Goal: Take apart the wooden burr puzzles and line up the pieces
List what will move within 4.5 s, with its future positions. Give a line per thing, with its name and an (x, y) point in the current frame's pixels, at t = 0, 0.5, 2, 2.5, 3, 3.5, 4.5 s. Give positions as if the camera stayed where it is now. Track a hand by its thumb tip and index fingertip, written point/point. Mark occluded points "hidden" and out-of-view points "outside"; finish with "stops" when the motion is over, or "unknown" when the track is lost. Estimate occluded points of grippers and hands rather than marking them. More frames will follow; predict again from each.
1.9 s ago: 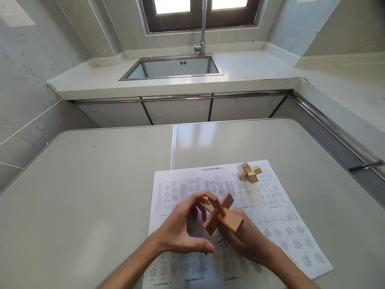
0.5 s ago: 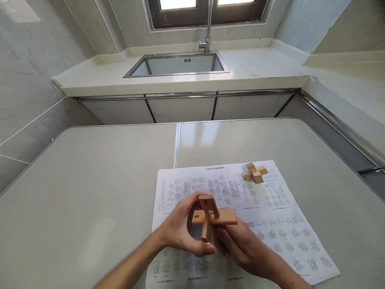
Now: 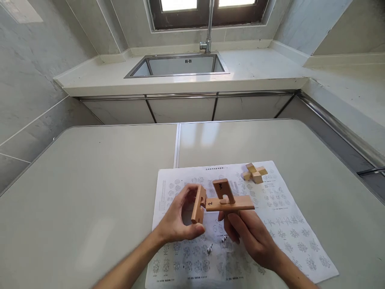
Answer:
flat wooden piece with cross-shaped notch: (199, 205) (177, 179) (170, 175) stops
flat wooden piece with C-shaped notch: (224, 192) (227, 183) (221, 187) (213, 197) (215, 200) (215, 201) (213, 217)
flat wooden piece with closed slot: (230, 204) (231, 194) (227, 197) (218, 204) (222, 209) (220, 209) (225, 230)
left hand: (207, 231)/(205, 196) (188, 190)/(172, 171) (179, 185)/(172, 163) (208, 214)/(211, 212) (207, 216)/(212, 219) (212, 224)/(208, 223) (200, 203)/(203, 206)
right hand: (230, 213)/(221, 226) (231, 205)/(223, 217) (227, 207)/(219, 219) (222, 215)/(218, 231) (218, 218)/(224, 232) (221, 213)/(220, 217) (229, 224)/(221, 228)

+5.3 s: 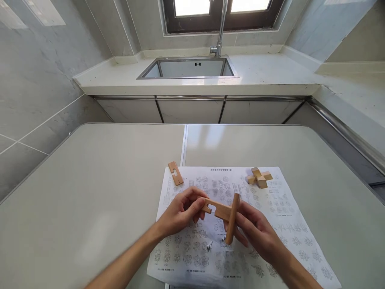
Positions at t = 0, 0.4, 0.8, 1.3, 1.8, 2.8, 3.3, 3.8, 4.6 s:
flat wooden piece with C-shaped notch: (218, 209) (218, 211) (216, 204) (164, 177) (164, 176) (160, 178) (162, 180) stops
flat wooden piece with closed slot: (233, 218) (235, 221) (249, 214) (207, 195) (184, 175) (179, 173) stops
pale notched wooden block: (259, 177) (259, 177) (259, 177) (259, 177) (259, 177) (259, 177) (254, 174) (226, 191) (222, 206)
notched wooden block with black markings: hidden hidden hidden hidden hidden hidden hidden (228, 183) (219, 197)
plain notched wooden block: hidden hidden hidden hidden hidden hidden hidden (234, 190) (232, 205)
left hand: (205, 198)/(206, 203) (206, 201)/(206, 204) (201, 195)/(202, 199) (154, 181)/(153, 175) (164, 188)/(161, 182) (168, 191)/(166, 184) (227, 216)/(231, 212) (228, 203)/(219, 180) (233, 232)/(228, 194)
right hand: (233, 213)/(223, 216) (232, 213)/(229, 218) (243, 205)/(241, 212) (206, 192)/(208, 195) (186, 172)/(188, 172) (222, 180)/(220, 178) (260, 180)/(254, 174) (239, 184)/(236, 190) (216, 214)/(222, 222)

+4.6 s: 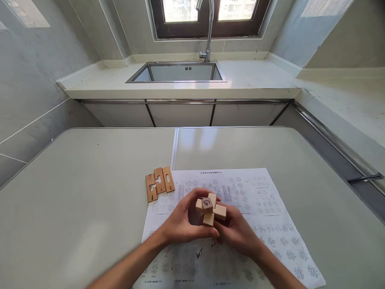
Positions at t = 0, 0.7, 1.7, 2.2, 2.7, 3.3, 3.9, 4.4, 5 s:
pale notched wooden block: (209, 213) (213, 215) (210, 210) (213, 215) (187, 183) (176, 181) stops
notched wooden block with black markings: (206, 203) (208, 209) (217, 202) (225, 205) (230, 196) (227, 196) (219, 201) (215, 197) (217, 204)
plain notched wooden block: (219, 211) (222, 213) (203, 204) (211, 209) (216, 201) (214, 201) (205, 205) (205, 202) (208, 211)
left hand: (219, 240)/(215, 199) (222, 243)/(215, 200) (222, 230)/(212, 196) (221, 229)/(213, 200) (190, 190)/(184, 175) (188, 190)/(189, 178) (206, 209)/(205, 212) (204, 207)/(202, 209) (208, 216)/(207, 214)
right hand: (203, 222)/(211, 229) (208, 218)/(204, 221) (222, 200)/(209, 203) (228, 193)/(218, 206) (233, 189)/(224, 202) (232, 188)/(222, 202) (222, 196)/(210, 202) (219, 200)/(203, 198) (213, 218)/(199, 194)

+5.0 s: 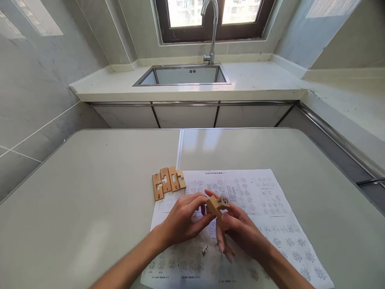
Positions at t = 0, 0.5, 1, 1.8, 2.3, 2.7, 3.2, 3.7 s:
notched wooden block with black markings: (222, 203) (222, 205) (216, 204) (195, 179) (192, 174) (188, 180) stops
plain notched wooden block: (214, 210) (213, 212) (210, 214) (211, 194) (198, 175) (196, 176) stops
left hand: (214, 214)/(213, 212) (216, 216)/(211, 209) (211, 208)/(205, 210) (196, 186)/(187, 192) (194, 178)/(187, 186) (196, 193)/(178, 201) (183, 207)/(169, 216) (144, 175)/(130, 189)
right hand: (219, 216)/(204, 193) (217, 222)/(203, 193) (215, 224)/(204, 192) (208, 203)/(206, 186) (199, 183)/(198, 176) (194, 188)/(192, 171) (206, 193)/(199, 178) (241, 194)/(234, 197)

